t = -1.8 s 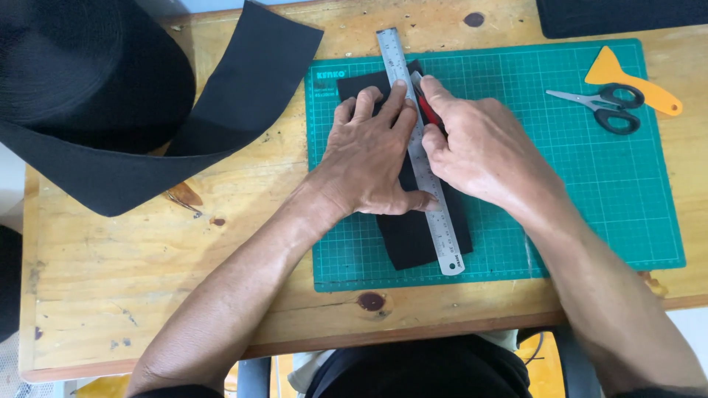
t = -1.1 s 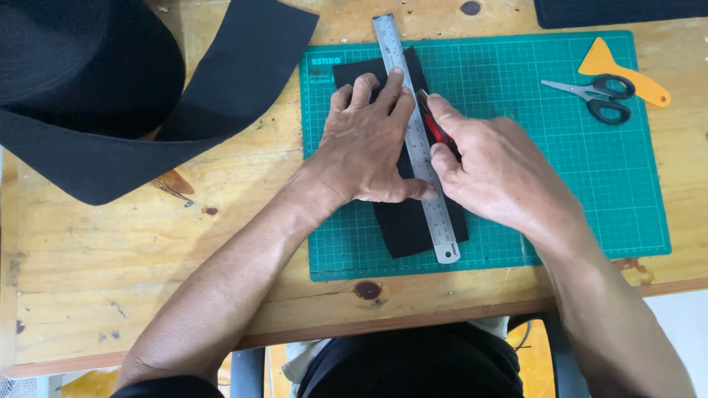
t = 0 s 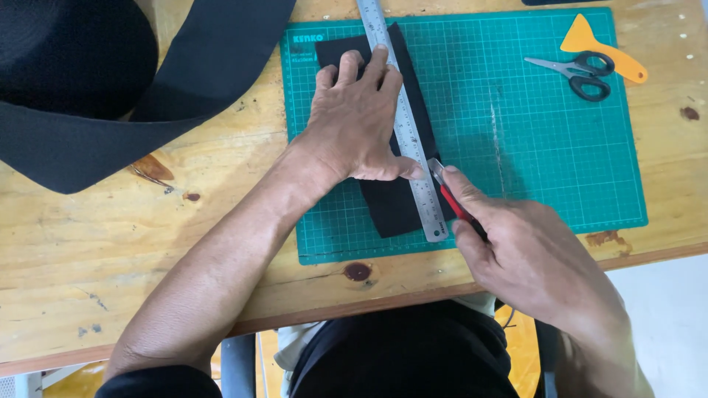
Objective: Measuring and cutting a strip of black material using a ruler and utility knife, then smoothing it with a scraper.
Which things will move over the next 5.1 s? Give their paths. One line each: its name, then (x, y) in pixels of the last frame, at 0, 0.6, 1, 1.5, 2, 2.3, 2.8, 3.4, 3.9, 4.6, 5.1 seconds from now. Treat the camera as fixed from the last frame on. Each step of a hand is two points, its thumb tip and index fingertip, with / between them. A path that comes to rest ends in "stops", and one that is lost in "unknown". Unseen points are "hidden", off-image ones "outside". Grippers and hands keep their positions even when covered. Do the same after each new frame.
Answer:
red utility knife: (457, 206) (469, 248) (468, 261) (475, 274) (447, 79) (420, 65) (418, 68) (407, 66) (423, 108) (448, 191) (471, 254)
right hand: (457, 230)/(447, 162) (472, 272)/(457, 206) (473, 292)/(459, 220) (480, 306)/(469, 232) (440, 101)/(442, 43) (422, 81)/(414, 32) (419, 83)/(415, 36) (404, 83)/(404, 29) (423, 118)/(414, 67) (449, 215)/(439, 154) (473, 281)/(456, 213)

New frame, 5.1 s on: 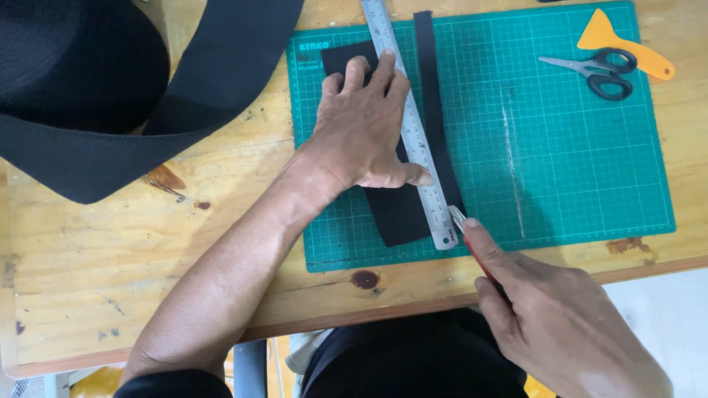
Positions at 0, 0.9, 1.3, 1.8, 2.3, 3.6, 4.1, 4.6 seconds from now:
red utility knife: (481, 263) (510, 133) (597, 90) (575, 95) (587, 72) (568, 93) stops
black rectangular fabric piece: (396, 149) (394, 150) (393, 151) (391, 152) (388, 151) (389, 152) (382, 169) (377, 144)
thin black fabric strip: (436, 124) (443, 137) (505, 80) (513, 44) (513, 44) (662, 57) hidden hidden
left hand: (426, 183)/(403, 80) (425, 184)/(402, 77) (428, 184)/(402, 77) (427, 185)/(401, 80) (429, 182)/(401, 75) (429, 184)/(404, 73) (424, 150)/(381, 59) (374, 106)/(311, 41)
right hand: (484, 290)/(465, 220) (452, 181)/(492, 110) (545, 133)/(572, 71) (511, 161)/(496, 106) (524, 141)/(506, 111) (693, 71)/(673, 70) unknown

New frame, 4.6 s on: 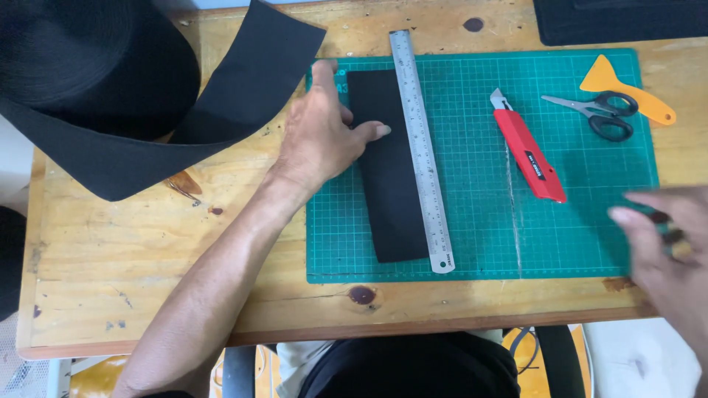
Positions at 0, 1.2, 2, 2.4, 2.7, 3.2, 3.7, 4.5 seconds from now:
steel ruler: (420, 153) (483, 114) stops
black rectangular fabric piece: (388, 166) (384, 147) (381, 135) (372, 121) (358, 98) (336, 70) (332, 69) (389, 133)
orange plastic scraper: (625, 91) (625, 91) (625, 91) (625, 91) (621, 88) (611, 82) (624, 94) (669, 12)
left hand: (388, 131)/(335, 69) (357, 110)/(340, 88) (354, 103)/(337, 80) (341, 86)/(321, 72) (323, 69)/(302, 57) (294, 46)/(271, 39) (288, 44)/(266, 38) (410, 192)/(430, 168)
right hand: (614, 214)/(629, 198) (480, 97)/(473, 73) (565, 49)/(555, 46) (634, 61)/(631, 63) (615, 85)/(619, 80) (600, 87)/(621, 85) (604, 91)/(625, 102) (656, 39)/outside

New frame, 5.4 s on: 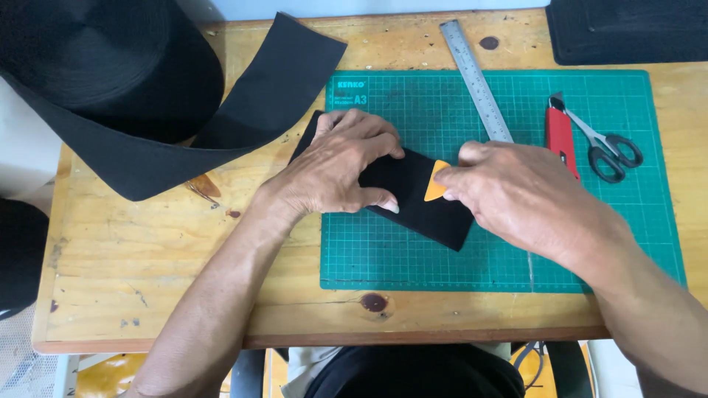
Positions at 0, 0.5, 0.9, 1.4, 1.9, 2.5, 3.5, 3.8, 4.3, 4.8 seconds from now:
black rectangular fabric piece: (387, 180) (386, 175) (383, 170) (371, 168) (391, 173) (380, 172) (391, 172) (386, 176) (392, 174) (386, 177)
orange plastic scraper: (441, 181) (438, 216) (482, 237) (388, 187) (471, 238) (397, 173) (469, 170) (401, 162) (503, 197) (466, 174)
left hand: (396, 210)/(399, 161) (389, 206)/(397, 157) (391, 196)/(398, 156) (371, 186)/(399, 162) (372, 185)/(398, 159) (371, 186)/(398, 160) (371, 182)/(392, 152) (373, 185)/(383, 150) (374, 185)/(388, 149) (347, 202)/(310, 160)
right hand: (474, 202)/(450, 191) (456, 227)/(444, 219) (516, 261)/(490, 251) (397, 195)/(408, 200) (510, 254)/(473, 239) (429, 165)/(417, 173) (506, 195)/(482, 187) (428, 155)/(427, 175) (519, 212)/(507, 205) (469, 188)/(462, 151)

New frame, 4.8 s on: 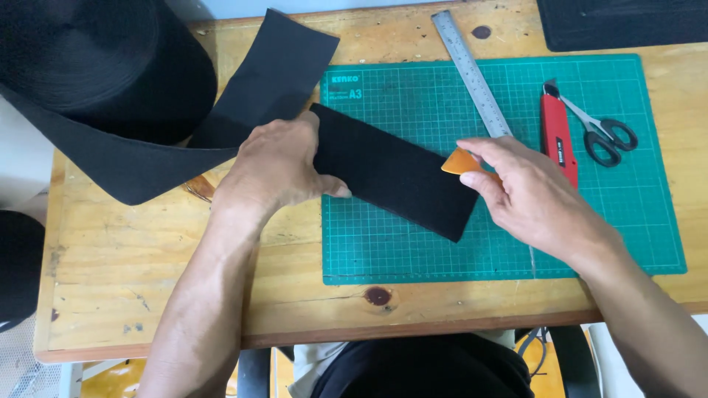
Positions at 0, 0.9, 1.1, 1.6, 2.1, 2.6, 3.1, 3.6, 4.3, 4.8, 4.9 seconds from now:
black rectangular fabric piece: (384, 171) (379, 191) (374, 190) (377, 189) (385, 177) stops
orange plastic scraper: (464, 165) (419, 262) (417, 262) (417, 259) (414, 255) (394, 192) (452, 217) (420, 232) (442, 254) (459, 264) (450, 232)
left hand: (346, 198)/(307, 157) (368, 158)/(343, 118) (350, 138)/(320, 97) (369, 146)/(337, 101) (371, 160)/(334, 46) (376, 171)/(379, 145) (375, 172)/(380, 144) (378, 195)/(384, 145) (380, 196)/(384, 145) (379, 195)/(384, 144) (378, 195)/(385, 136)
right hand: (466, 179)/(458, 142) (424, 282)/(416, 240) (423, 282)/(414, 241) (424, 278)/(414, 239) (418, 275)/(412, 236) (410, 205)/(407, 203) (487, 236)/(458, 220) (451, 242)/(423, 236) (486, 270)/(446, 258) (504, 286)/(463, 268) (497, 253)/(453, 236)

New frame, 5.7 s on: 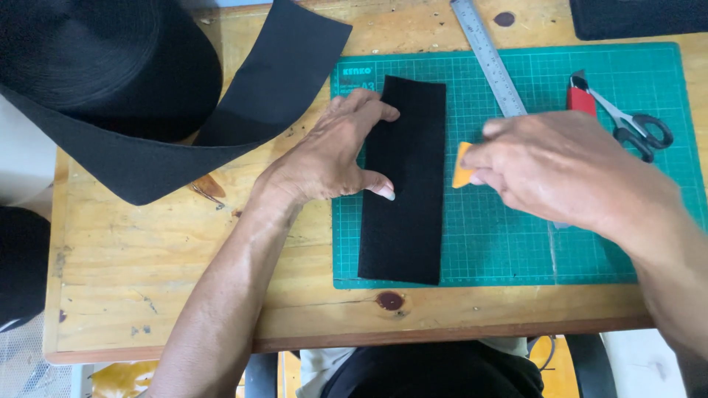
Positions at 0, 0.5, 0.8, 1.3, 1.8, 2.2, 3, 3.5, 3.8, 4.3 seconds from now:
black rectangular fabric piece: (405, 180) (404, 183) (405, 183) (404, 184) (405, 182) (406, 183) (421, 185) (418, 174) (401, 180) (385, 187)
orange plastic scraper: (465, 166) (457, 144) (412, 127) (418, 111) (421, 92) (464, 98) (499, 109) (491, 127) (484, 160) (369, 152)
left hand: (392, 197)/(397, 117) (392, 196)/(398, 114) (392, 197)/(401, 117) (392, 197)/(399, 115) (392, 196)/(399, 103) (392, 197)/(400, 104) (390, 188)/(453, 132) (387, 153)/(405, 144) (373, 134)/(376, 108) (332, 143)/(363, 141)
right hand: (489, 192)/(490, 192) (473, 145)/(468, 154) (419, 129)/(425, 143) (431, 116)/(420, 116) (434, 99)/(425, 90) (478, 99)/(466, 93) (475, 136)/(482, 60) (484, 149)/(488, 96) (472, 194)/(490, 125) (384, 157)/(399, 173)

